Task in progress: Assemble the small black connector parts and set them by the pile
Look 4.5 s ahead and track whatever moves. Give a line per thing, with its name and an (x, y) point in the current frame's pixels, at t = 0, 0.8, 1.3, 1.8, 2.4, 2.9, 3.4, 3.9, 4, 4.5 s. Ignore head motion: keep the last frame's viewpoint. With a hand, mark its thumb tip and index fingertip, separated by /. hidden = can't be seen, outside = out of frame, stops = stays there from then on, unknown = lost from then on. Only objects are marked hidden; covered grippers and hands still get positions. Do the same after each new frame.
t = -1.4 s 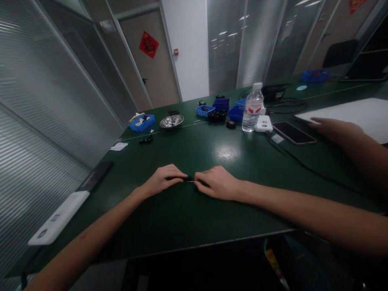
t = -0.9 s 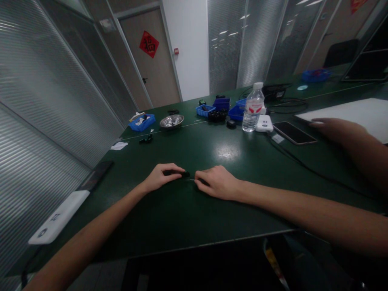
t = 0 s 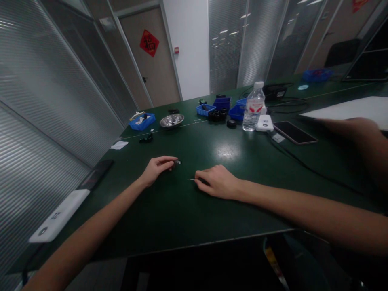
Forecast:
small black plastic housing: (175, 163) (185, 180) (185, 180) (186, 180) (187, 180) (188, 179) (184, 179) stops
tiny green circuit board: (179, 162) (189, 179) (189, 179) (190, 179) (189, 176) (190, 176) (190, 174) (192, 173) (191, 173) (186, 172)
left hand: (172, 164)/(177, 159) (181, 181)/(189, 178) (182, 182)/(189, 178) (182, 182)/(189, 178) (181, 181)/(189, 173) (182, 182)/(191, 174) (180, 180)/(188, 178) (181, 175)/(191, 174) (181, 176)/(191, 174) (178, 169)/(181, 169)
right hand: (197, 182)/(199, 183) (199, 181)/(201, 181) (198, 181)/(200, 181) (197, 181)/(199, 180) (197, 178)/(198, 178) (198, 178)/(199, 178) (199, 178)/(201, 178) stops

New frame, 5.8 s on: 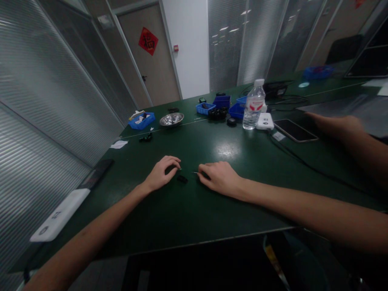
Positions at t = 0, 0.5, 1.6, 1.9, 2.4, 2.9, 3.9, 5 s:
small black plastic housing: (182, 179) (182, 179) (183, 180) (181, 175) (140, 155) (127, 156) stops
tiny green circuit board: (180, 169) (182, 168) (183, 178) (182, 173) hidden hidden hidden hidden
left hand: (177, 169)/(181, 170) (179, 170)/(182, 167) (179, 180)/(183, 177) (179, 175)/(181, 172) (141, 154)/(139, 153) (126, 155)/(126, 156) (127, 156)/(128, 156) (130, 156)/(127, 154)

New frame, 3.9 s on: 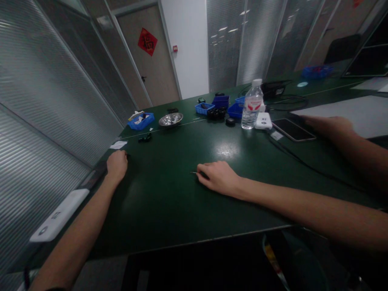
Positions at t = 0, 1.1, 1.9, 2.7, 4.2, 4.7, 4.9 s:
small black plastic housing: (127, 156) (128, 155) (129, 154) (128, 154) (189, 180) stops
left hand: (127, 156)/(127, 156) (129, 156)/(126, 154) (130, 156)/(127, 154) (130, 156)/(127, 154) (185, 183)/(191, 181) (185, 184)/(187, 182) (185, 183)/(187, 180)

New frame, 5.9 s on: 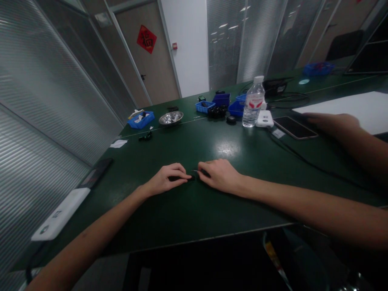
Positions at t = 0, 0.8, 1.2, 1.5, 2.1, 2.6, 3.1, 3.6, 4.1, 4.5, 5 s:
tiny green circuit board: (192, 178) hidden hidden hidden hidden hidden (189, 174) (187, 174) (187, 172) (187, 174) (188, 176)
left hand: (185, 182)/(192, 180) (186, 183)/(192, 175) (186, 179)/(192, 175) (186, 178)/(192, 174) (186, 177)/(192, 175) (186, 180)/(192, 175) (185, 177)/(192, 174) (186, 179)/(192, 174) (185, 176)/(189, 172) (186, 179)/(191, 174) (186, 180)/(192, 177)

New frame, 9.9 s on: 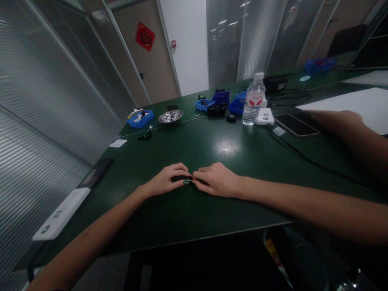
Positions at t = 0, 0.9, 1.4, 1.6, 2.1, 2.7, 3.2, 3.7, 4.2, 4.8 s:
small black plastic housing: (187, 178) (188, 177) (189, 179) (190, 179) (191, 178) (193, 172) (189, 172) stops
thin metal pry tool: (192, 181) (192, 182) (192, 184) (193, 186) (194, 188) (196, 177) stops
tiny green circuit board: (186, 182) (189, 182) (190, 184) (191, 187) (188, 192) (188, 192) (188, 192) (188, 192) (189, 194) (188, 170)
left hand: (187, 183)/(193, 179) (187, 180)/(193, 177) (187, 182)/(193, 179) (187, 181)/(193, 178) (187, 179)/(194, 176) (184, 183)/(192, 177) (183, 172)/(189, 171) (186, 193)/(192, 188) (185, 197)/(190, 193) (185, 174)/(188, 171)
right hand: (196, 184)/(198, 182) (196, 185)/(197, 184) (197, 186)/(200, 183) (198, 188)/(201, 186) (199, 189)/(202, 187) (200, 179)/(202, 177) (200, 177)/(202, 174) (200, 177)/(202, 174) (201, 177)/(199, 172) (200, 177)/(202, 175)

